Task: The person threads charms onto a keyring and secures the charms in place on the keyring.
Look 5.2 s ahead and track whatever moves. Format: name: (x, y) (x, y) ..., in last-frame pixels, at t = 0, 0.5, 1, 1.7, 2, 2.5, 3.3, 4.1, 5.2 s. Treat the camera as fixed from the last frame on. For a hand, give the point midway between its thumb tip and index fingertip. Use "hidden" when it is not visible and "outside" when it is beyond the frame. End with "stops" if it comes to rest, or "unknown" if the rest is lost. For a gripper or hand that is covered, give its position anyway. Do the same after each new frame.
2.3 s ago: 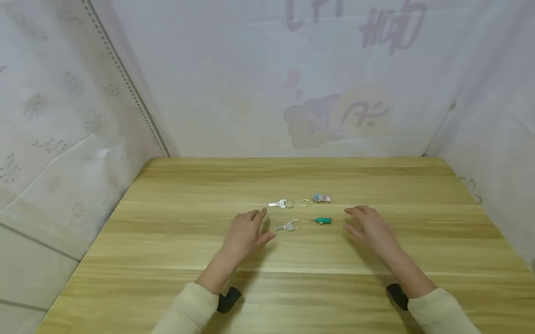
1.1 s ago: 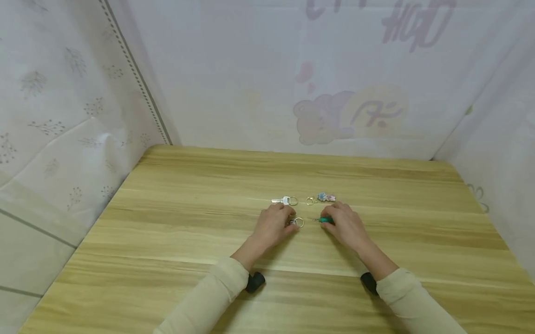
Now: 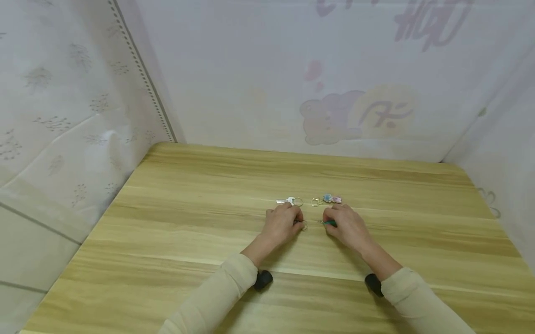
silver key on a silver ring: (303, 225) (303, 228) (304, 229) (303, 229) (303, 230) (305, 233) (304, 233) (311, 236) (314, 238)
green bottle charm: (329, 223) (329, 223) hidden hidden hidden (333, 239) (336, 243) (332, 242) (340, 237)
left hand: (296, 226) (296, 227) (295, 227) (296, 226) (295, 228) (295, 233) (296, 234) (303, 237) (305, 239)
right hand: (321, 227) (320, 227) (319, 227) (320, 225) (321, 224) (324, 232) (324, 236) stops

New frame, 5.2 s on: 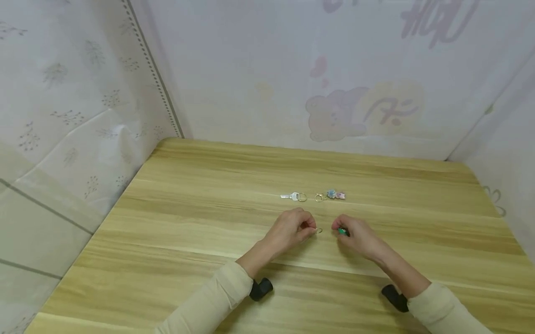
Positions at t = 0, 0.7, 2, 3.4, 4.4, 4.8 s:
silver key on a silver ring: (318, 232) (321, 231) (322, 234) (325, 238) (325, 239) (322, 242)
green bottle charm: (343, 232) (353, 225) (354, 231) (344, 242) (343, 245) (344, 247)
right hand: (329, 233) (346, 226) (343, 231) (328, 233) (328, 236) (328, 238)

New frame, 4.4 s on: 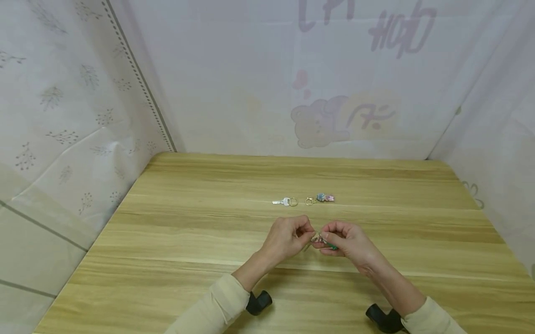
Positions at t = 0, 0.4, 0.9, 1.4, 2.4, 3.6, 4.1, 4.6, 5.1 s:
green bottle charm: (330, 245) (331, 247) (334, 243) (336, 238) (339, 234) stops
left hand: (306, 238) (305, 238) (305, 237) (305, 232) (315, 229) (313, 230) (315, 232) (311, 228) (311, 228)

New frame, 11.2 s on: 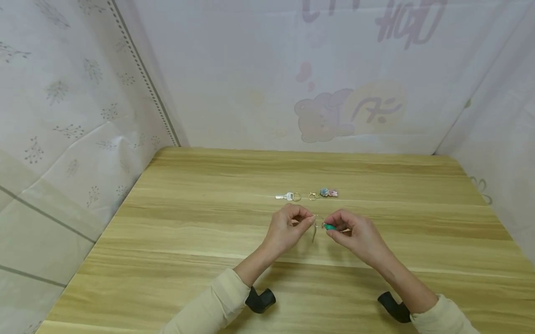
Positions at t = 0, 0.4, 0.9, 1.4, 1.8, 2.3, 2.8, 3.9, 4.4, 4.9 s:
silver key on a silver ring: (315, 229) (313, 228) (308, 228) (303, 230) stops
green bottle charm: (330, 227) (333, 226) (328, 225) (324, 229) stops
left hand: (308, 221) (306, 223) (302, 224) (296, 227) (292, 226) (291, 225) (290, 225) (287, 224) (276, 212) (281, 196)
right hand: (321, 231) (321, 229) (322, 229) (317, 232) (316, 232) (316, 232) (317, 232) (318, 230) (335, 210) (317, 192)

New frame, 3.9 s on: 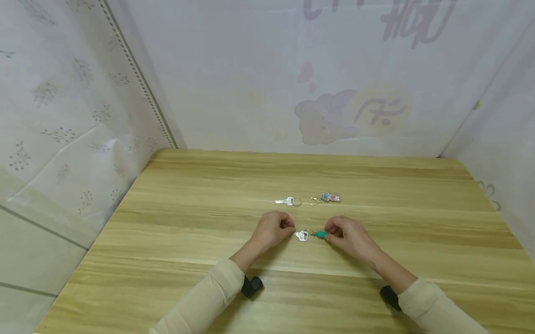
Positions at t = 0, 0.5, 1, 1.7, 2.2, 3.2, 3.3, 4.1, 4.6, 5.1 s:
silver key on a gold ring: (289, 200) (289, 200) (290, 199) (292, 197) (294, 198) (295, 202) (295, 201) (302, 195) (305, 189) (306, 185)
left hand: (288, 231) (276, 218) (281, 201) (290, 199) (290, 200) (288, 200) (288, 199) (296, 192) (299, 187) (300, 185)
right hand: (320, 237) (337, 216) (319, 197) (309, 200) (311, 201) (321, 195) (323, 193) (312, 192) (311, 185) (308, 187)

